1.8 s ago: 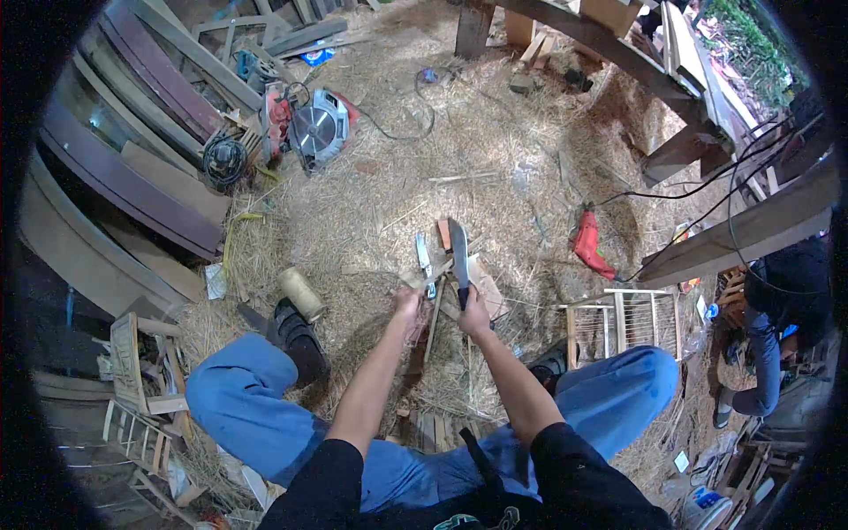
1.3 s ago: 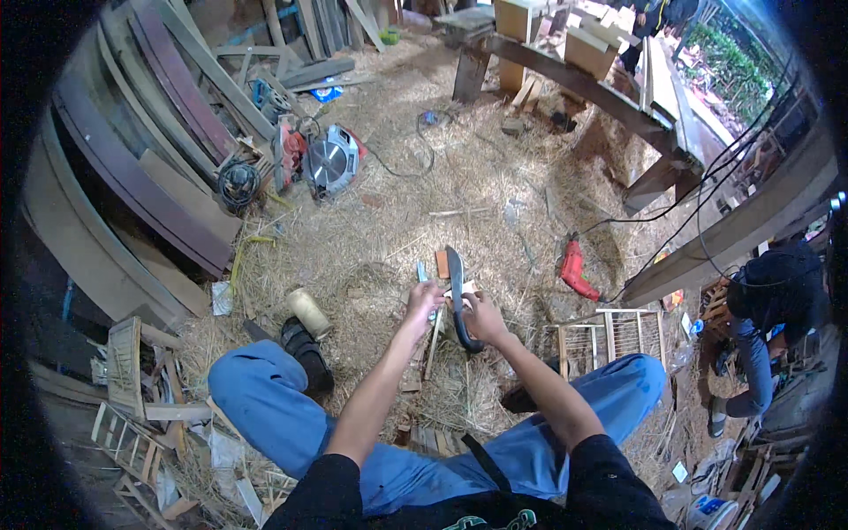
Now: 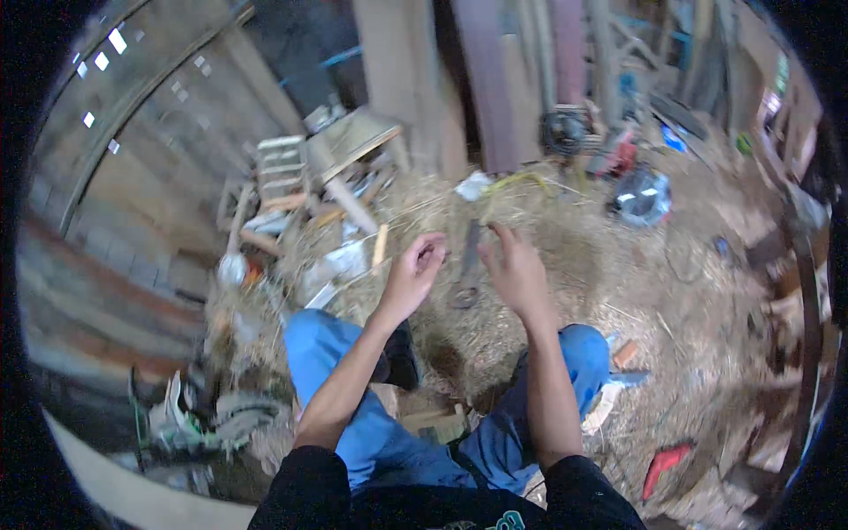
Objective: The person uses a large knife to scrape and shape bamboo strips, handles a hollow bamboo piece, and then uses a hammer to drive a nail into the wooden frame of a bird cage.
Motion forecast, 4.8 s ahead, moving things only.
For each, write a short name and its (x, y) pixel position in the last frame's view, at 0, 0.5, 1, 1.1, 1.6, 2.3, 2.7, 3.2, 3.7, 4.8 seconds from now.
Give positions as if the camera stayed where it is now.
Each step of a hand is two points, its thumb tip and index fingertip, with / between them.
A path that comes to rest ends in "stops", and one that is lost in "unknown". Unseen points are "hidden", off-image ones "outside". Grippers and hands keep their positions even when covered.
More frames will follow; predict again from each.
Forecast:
claw hammer with wooden handle: hidden (297, 426) (297, 426) (297, 426) (306, 425) (300, 425) (322, 411) (253, 336) (364, 248) (666, 330)
left hand: (443, 250)/(446, 239) (259, 343)/(259, 333) (286, 426)/(284, 422) (302, 433)/(301, 429) (329, 427)/(328, 434) (311, 425)/(319, 415) (327, 416)/(336, 410) (277, 378)/(276, 370) (285, 293)/(277, 276) (681, 312)/(699, 301)
right hand: (486, 250)/(495, 226) (311, 304)/(310, 291) (283, 389)/(282, 382) (301, 403)/(299, 396) (320, 407)/(319, 401) (330, 412)/(331, 408) (325, 404)/(334, 404) (265, 346)/(262, 339) (373, 269)/(387, 280) (661, 329)/(661, 331)

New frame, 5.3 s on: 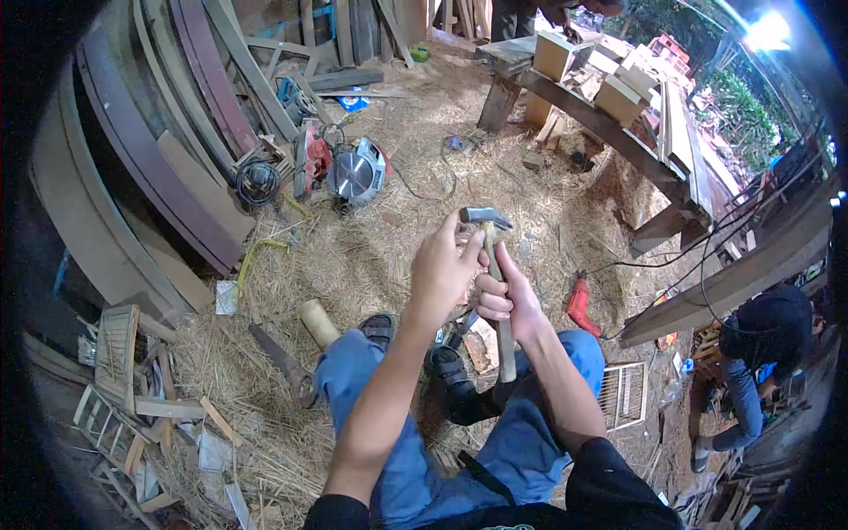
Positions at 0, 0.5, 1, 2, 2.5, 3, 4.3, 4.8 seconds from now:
large knife with black handle: (464, 326) (464, 326) (464, 326) (464, 326) (464, 326) (467, 323) (562, 279) (548, 282)
claw hammer with wooden handle: (497, 281) (558, 306) (599, 299) (539, 309) (515, 315) (506, 332) stops
bamboo strip: hidden (442, 363) (442, 363) (442, 363) (442, 363) (446, 348) (554, 314) (531, 302)
left hand: (479, 233)/(471, 221) (521, 254)/(511, 233) (554, 284)/(539, 261) (474, 269)/(465, 265) (447, 331)/(441, 324) (440, 332)/(439, 329) (516, 321)/(513, 315) (496, 317)/(495, 312)
right hand: (507, 244)/(486, 261) (539, 283)/(528, 299) (557, 301)/(554, 311) (522, 295)/(517, 297) (500, 332)/(503, 318) (447, 339)/(460, 343) (537, 302)/(540, 287) (522, 302)/(526, 293)

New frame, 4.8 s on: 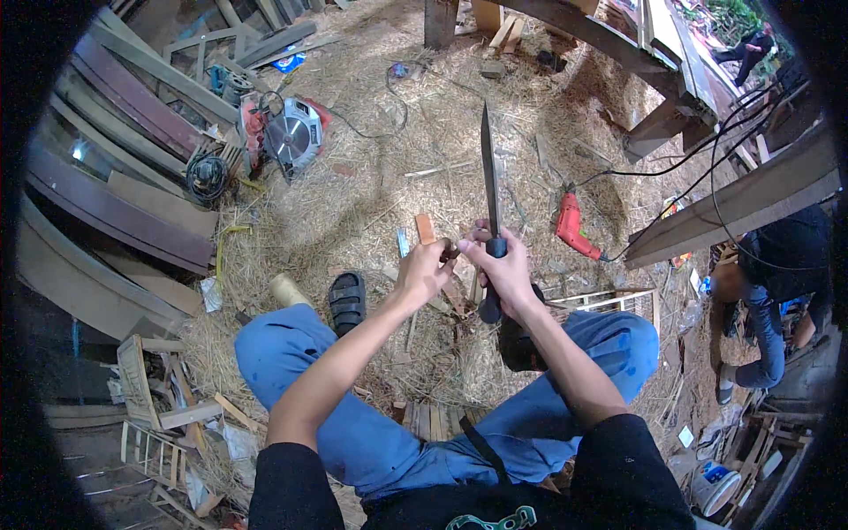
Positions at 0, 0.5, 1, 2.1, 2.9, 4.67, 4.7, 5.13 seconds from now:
large knife with black handle: (493, 215) (496, 218) (498, 234) (517, 212) (539, 214) (472, 246) (470, 246) (462, 245)
bamboo strip: (450, 253) (468, 250) (467, 236) (501, 207) (475, 244) (464, 249) (463, 249) (458, 254)
left hand: (450, 260)/(449, 254) (463, 256)/(463, 246) (458, 236)/(453, 224) (470, 264)/(492, 224) (461, 246)/(457, 229) (460, 244)/(458, 238) (458, 244)/(457, 238) (445, 252)/(449, 245)
right hand: (464, 244)/(474, 229) (465, 244)/(475, 234) (477, 248)/(481, 244) (488, 226)/(493, 217) (520, 218)/(510, 215) (463, 267)/(465, 268) (462, 267)/(464, 267) (452, 275)/(462, 263)

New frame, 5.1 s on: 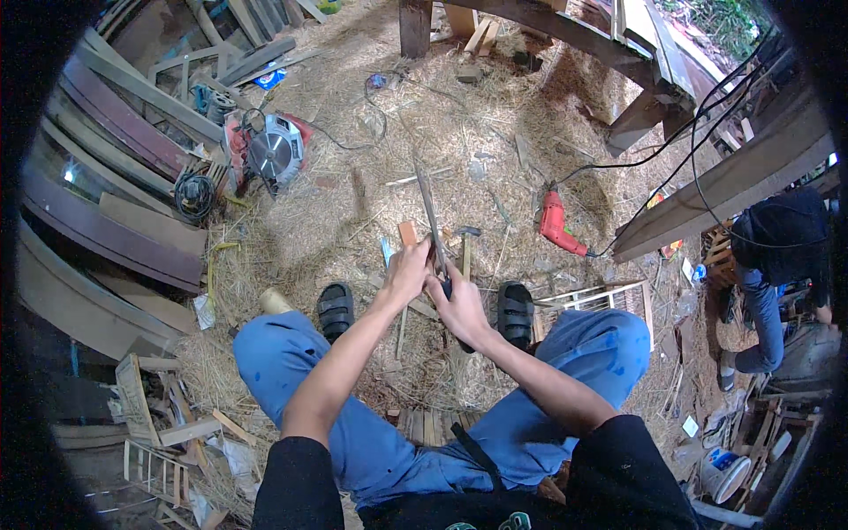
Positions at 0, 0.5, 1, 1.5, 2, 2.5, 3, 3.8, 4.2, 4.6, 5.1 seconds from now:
bamboo strip: (432, 257) (430, 256) (439, 242) (429, 242) (434, 241) (439, 255) (440, 257) (439, 259) (439, 257) (435, 249) (431, 251)
left hand: (426, 258)/(429, 250) (424, 257)/(426, 252) (422, 259)/(420, 250) (427, 269)/(434, 265) (423, 265)/(441, 276) (421, 271)/(437, 292) (418, 271)/(434, 292) (424, 275)/(430, 300) (420, 270)/(426, 297) stops
right hand: (431, 279)/(442, 267) (425, 276)/(434, 268) (432, 255)/(439, 252) (430, 257)/(437, 261) (430, 256)/(433, 257) (441, 246)/(442, 234) (440, 242)/(441, 234) (439, 240)/(441, 233) (438, 247)/(446, 233) (455, 284)/(469, 270) (466, 271)/(479, 270)

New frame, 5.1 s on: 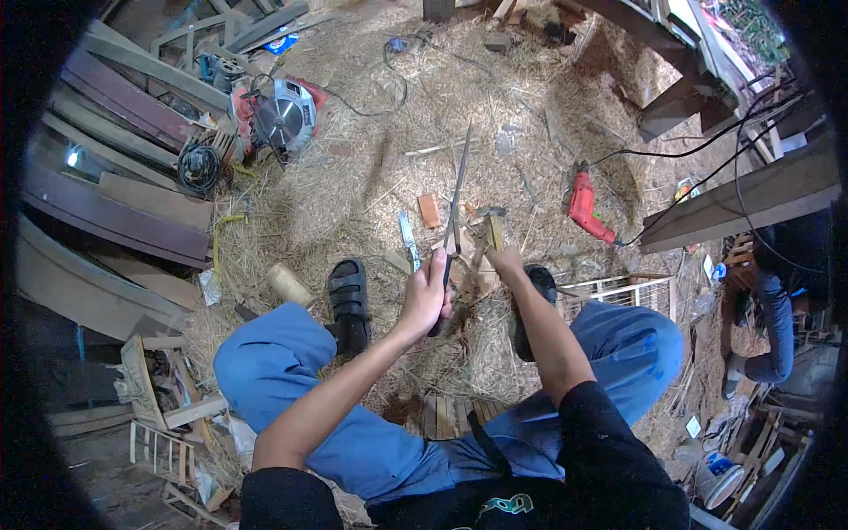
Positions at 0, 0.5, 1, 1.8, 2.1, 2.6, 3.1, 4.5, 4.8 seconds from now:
large knife with black handle: (450, 228) (461, 224) (463, 230) (471, 229) (463, 227) (464, 230) (461, 231) (467, 226) (453, 230)
claw hammer with wooden handle: (497, 242) (577, 195) (519, 227) (518, 232) (545, 224) (511, 234) (509, 220) (513, 233) (528, 223)
left hand: (438, 251)/(445, 280) (450, 251)/(454, 280) (449, 251)/(454, 281) (452, 251)/(452, 286) (447, 250)/(454, 278) (448, 252)/(450, 276) (449, 253)/(449, 287) (444, 247)/(434, 254) (438, 247)/(430, 260)
right hand: (488, 251)/(500, 250) (555, 210)/(555, 208) (508, 229)/(520, 235) (508, 233)/(519, 233) (519, 231)/(527, 232) (509, 235)/(518, 241) (506, 230)/(516, 235) (512, 234)/(518, 235) (519, 232)/(524, 235)

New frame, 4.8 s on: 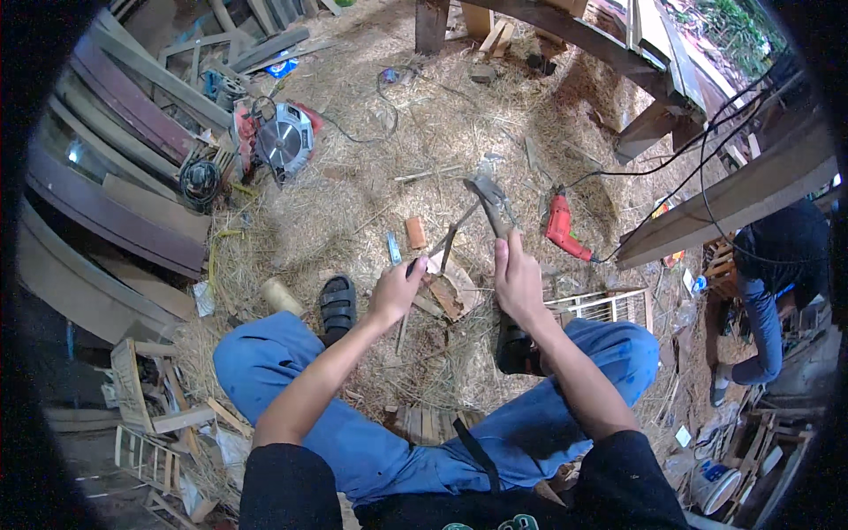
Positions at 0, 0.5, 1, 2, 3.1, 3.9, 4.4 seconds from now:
large knife with black handle: (439, 245) (442, 244) (430, 250) (433, 252) (431, 260) stops
claw hammer with wooden handle: (501, 231) (490, 241) (488, 238) (492, 248) (498, 247) (483, 254) (501, 235)
left hand: (425, 260)/(417, 274) (422, 255)/(412, 272) (413, 260)/(405, 272) (416, 267)/(404, 276) (414, 274)/(401, 281) (410, 269)/(398, 280) (423, 274)/(408, 279)
right hand: (496, 244)/(502, 248) (496, 247)/(501, 256) (493, 245)/(495, 255) (492, 255)/(493, 260) (493, 259)/(493, 262) (483, 261)/(487, 262) (497, 244)/(496, 253)

